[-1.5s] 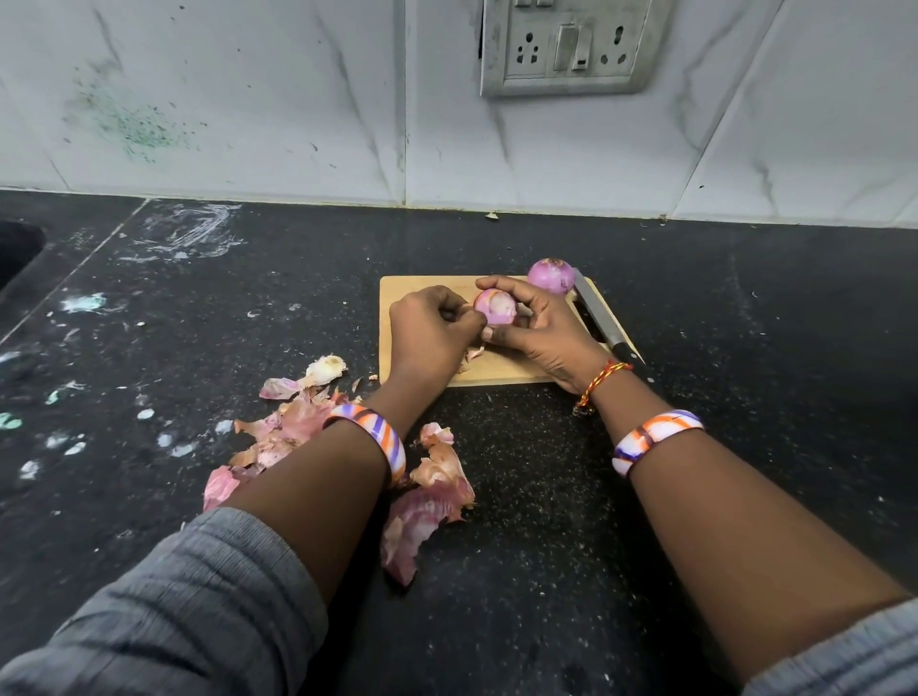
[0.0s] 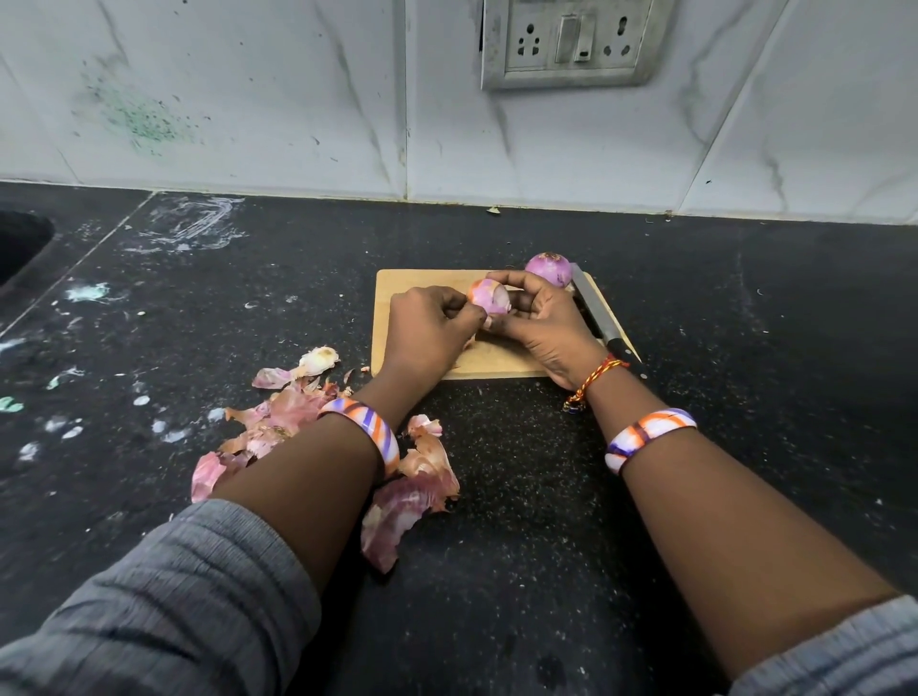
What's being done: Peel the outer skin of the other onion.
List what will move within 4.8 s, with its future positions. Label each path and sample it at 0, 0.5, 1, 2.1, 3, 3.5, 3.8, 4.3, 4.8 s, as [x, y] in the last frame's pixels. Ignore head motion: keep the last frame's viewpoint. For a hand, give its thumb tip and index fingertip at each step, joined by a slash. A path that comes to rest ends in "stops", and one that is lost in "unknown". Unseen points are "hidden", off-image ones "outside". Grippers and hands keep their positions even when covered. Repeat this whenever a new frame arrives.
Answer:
left hand: [471, 308]/[476, 319] [475, 287]/[471, 294] [466, 303]/[470, 310] [478, 287]/[468, 288] [465, 307]/[470, 312] [454, 303]/[458, 296] [477, 300]/[471, 294] [463, 303]/[471, 297] [472, 309]/[473, 300]
right hand: [479, 329]/[485, 284] [483, 322]/[484, 281] [480, 328]/[485, 285] [496, 301]/[490, 274] [478, 320]/[477, 286] [491, 318]/[479, 277] [482, 327]/[477, 277] [484, 335]/[478, 281] [485, 335]/[480, 282]

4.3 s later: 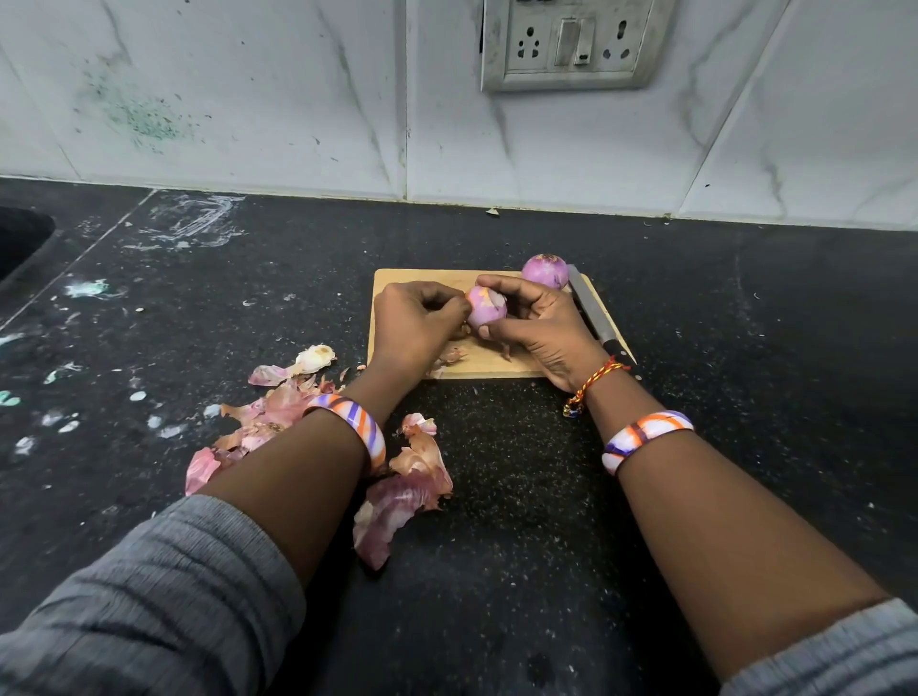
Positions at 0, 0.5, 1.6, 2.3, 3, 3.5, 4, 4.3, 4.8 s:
left hand: [460, 303]/[467, 298] [469, 309]/[470, 300] [454, 307]/[459, 302] [468, 287]/[465, 287] [434, 288]/[459, 283] [466, 297]/[480, 292] [449, 297]/[473, 289] [466, 300]/[483, 300] [449, 290]/[470, 291]
right hand: [480, 335]/[475, 282] [481, 335]/[477, 282] [480, 325]/[473, 282] [490, 321]/[485, 267] [484, 316]/[485, 275] [479, 327]/[481, 281] stops

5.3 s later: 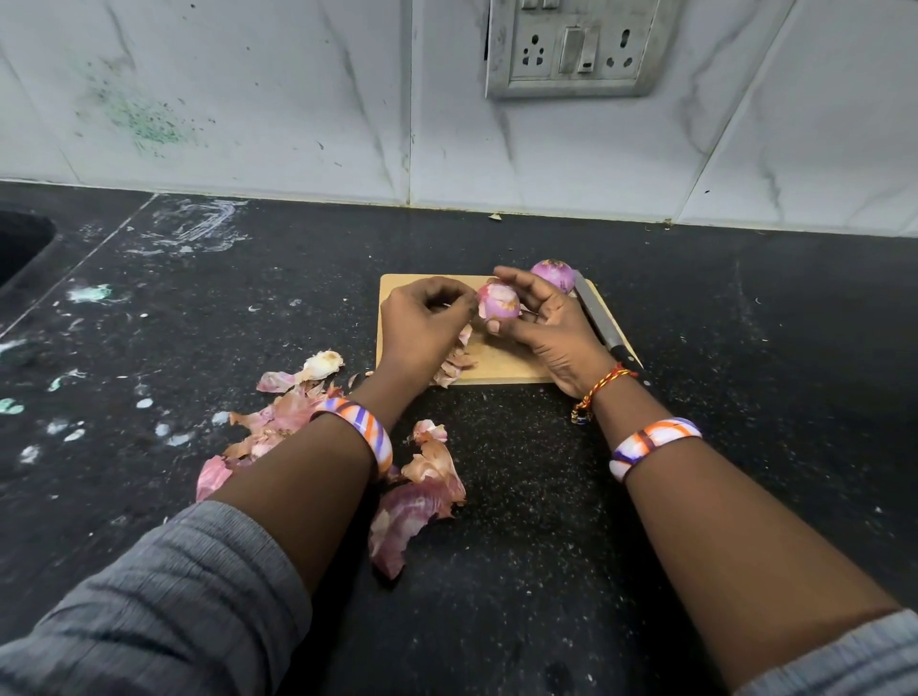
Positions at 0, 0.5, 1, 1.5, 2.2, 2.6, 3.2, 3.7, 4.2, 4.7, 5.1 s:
left hand: [472, 298]/[476, 295] [464, 296]/[467, 306] [472, 300]/[474, 291] [476, 315]/[477, 292] [485, 306]/[474, 292] [453, 298]/[465, 296] [471, 305]/[473, 312] [448, 299]/[457, 297] [464, 297]/[472, 297] [453, 308]/[466, 299] [454, 278]/[457, 301]
right hand: [487, 333]/[489, 280] [484, 327]/[485, 290] [489, 319]/[499, 287] [483, 337]/[488, 286] [486, 334]/[487, 284] [484, 328]/[487, 285] [482, 334]/[495, 292] [496, 320]/[497, 283] [483, 330]/[484, 289] [509, 283]/[495, 270] [519, 278]/[491, 293]

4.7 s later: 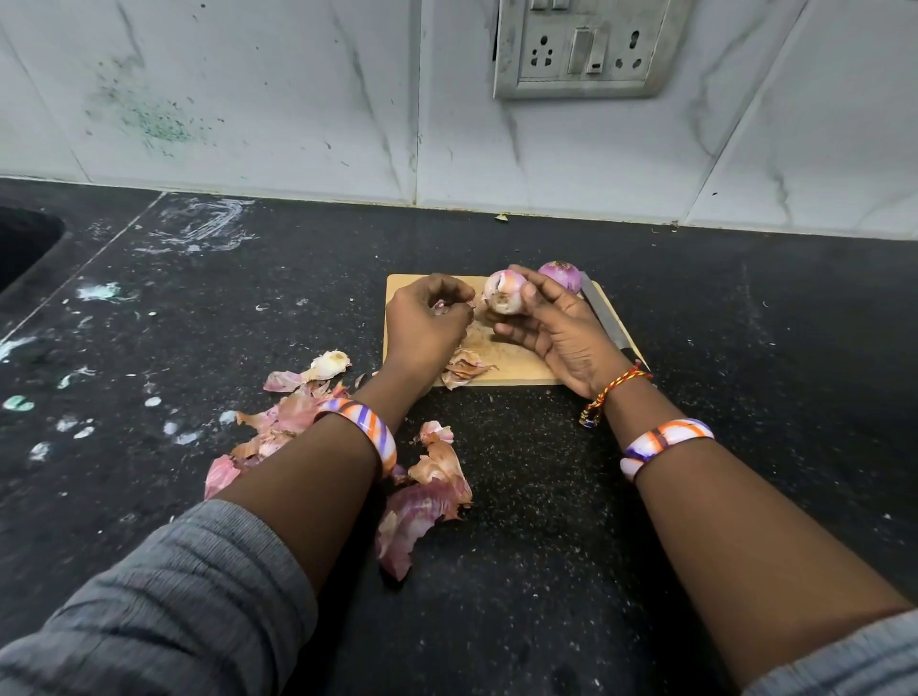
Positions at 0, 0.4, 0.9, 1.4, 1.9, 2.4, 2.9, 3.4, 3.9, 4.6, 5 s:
small pale purple onion: [505, 291] [508, 295] [502, 292] [515, 290] [519, 296] [536, 272] [539, 274] [552, 267] [538, 268] [537, 293] [535, 289]
left hand: [460, 309]/[473, 301] [462, 279]/[464, 303] [483, 312]/[477, 293] [437, 269]/[463, 262] [518, 296]/[511, 270] [483, 291]/[487, 304] [513, 265]/[516, 260] [518, 252]/[526, 239] [523, 260]/[528, 239] [513, 276]/[523, 270] [522, 280]/[528, 262]
right hand: [517, 285]/[502, 272] [526, 280]/[498, 294] [519, 271]/[485, 310] [511, 300]/[515, 276] [501, 320]/[509, 277] [525, 300]/[522, 256] [529, 294]/[530, 252] [574, 243]/[538, 263] [541, 243]/[528, 267] [542, 280]/[533, 280] [546, 267]/[528, 281]

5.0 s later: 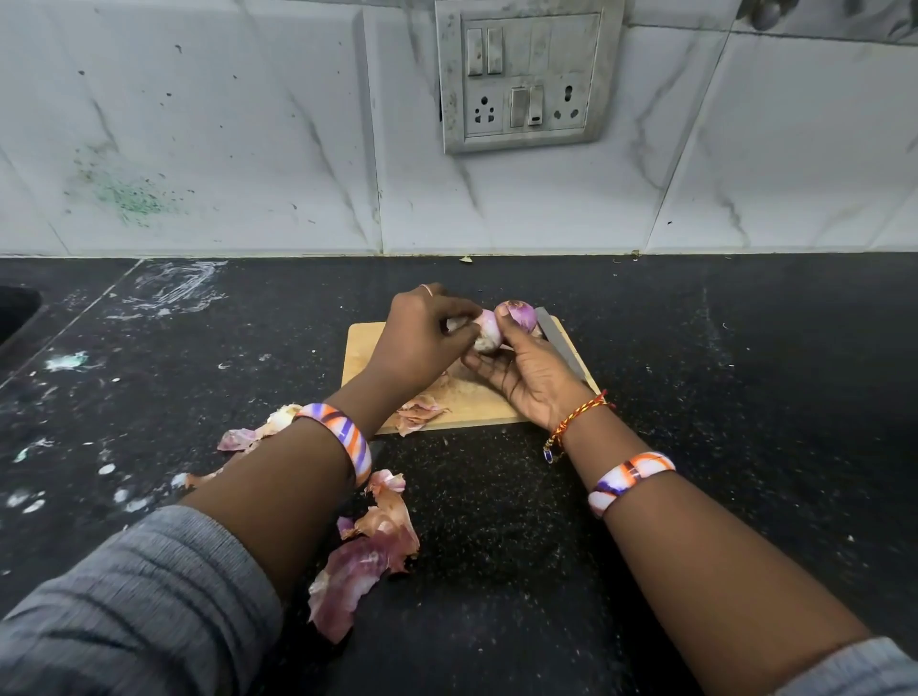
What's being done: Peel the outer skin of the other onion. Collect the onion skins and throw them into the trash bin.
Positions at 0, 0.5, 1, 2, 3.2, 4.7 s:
small pale purple onion: [485, 330] [482, 337] [488, 334] [467, 344] stops
bunch of pink onion skins: [262, 432] [262, 432] [262, 432] [262, 432] [317, 475] [285, 545]
left hand: [471, 323]/[476, 304] [469, 327]/[464, 326] [430, 307]/[438, 303] [443, 416]/[436, 398] [321, 380]/[352, 362] [181, 410]/[272, 443]
right hand: [493, 309]/[476, 323] [484, 315]/[470, 331] [503, 314]/[481, 333] [493, 368]/[508, 347] [377, 398]/[371, 428] [389, 447]/[391, 468]

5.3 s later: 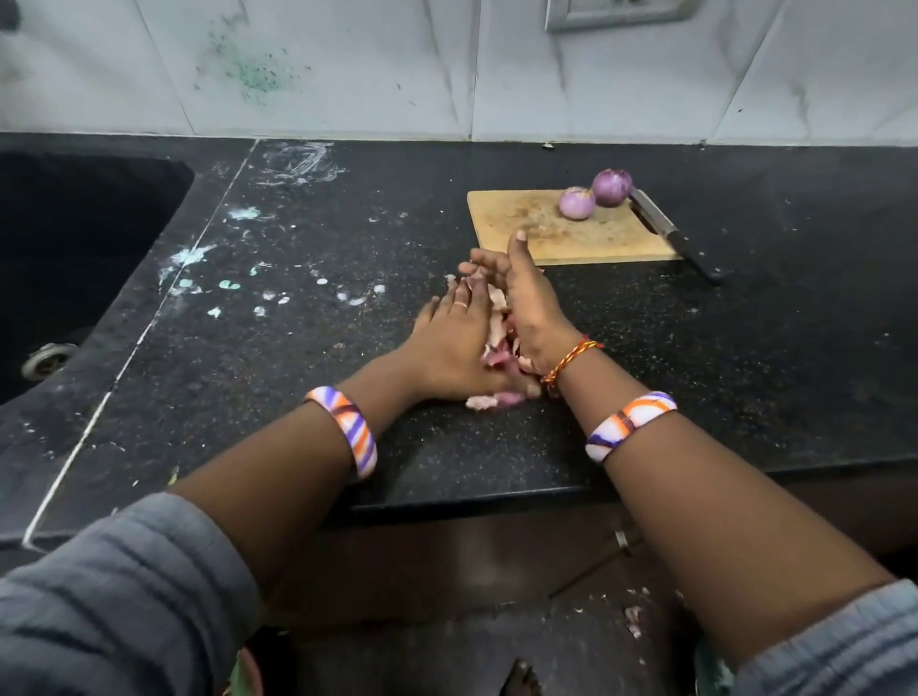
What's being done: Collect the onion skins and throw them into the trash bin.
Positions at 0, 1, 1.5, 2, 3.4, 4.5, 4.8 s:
bunch of pink onion skins: [496, 342] [452, 280] [428, 267] [392, 246] [392, 276] [429, 292] [407, 297]
left hand: [532, 391]/[479, 272] [415, 215]/[477, 247] [421, 265]/[422, 258] [368, 214]/[384, 207] [382, 239]/[391, 256] [463, 231]/[461, 261] [423, 263]/[424, 270]
right hand: [514, 235]/[462, 261] [429, 266]/[435, 268] [435, 240]/[410, 239] [391, 213]/[401, 165] [469, 300]/[493, 311] [504, 254]/[479, 223] [463, 357]/[452, 333]

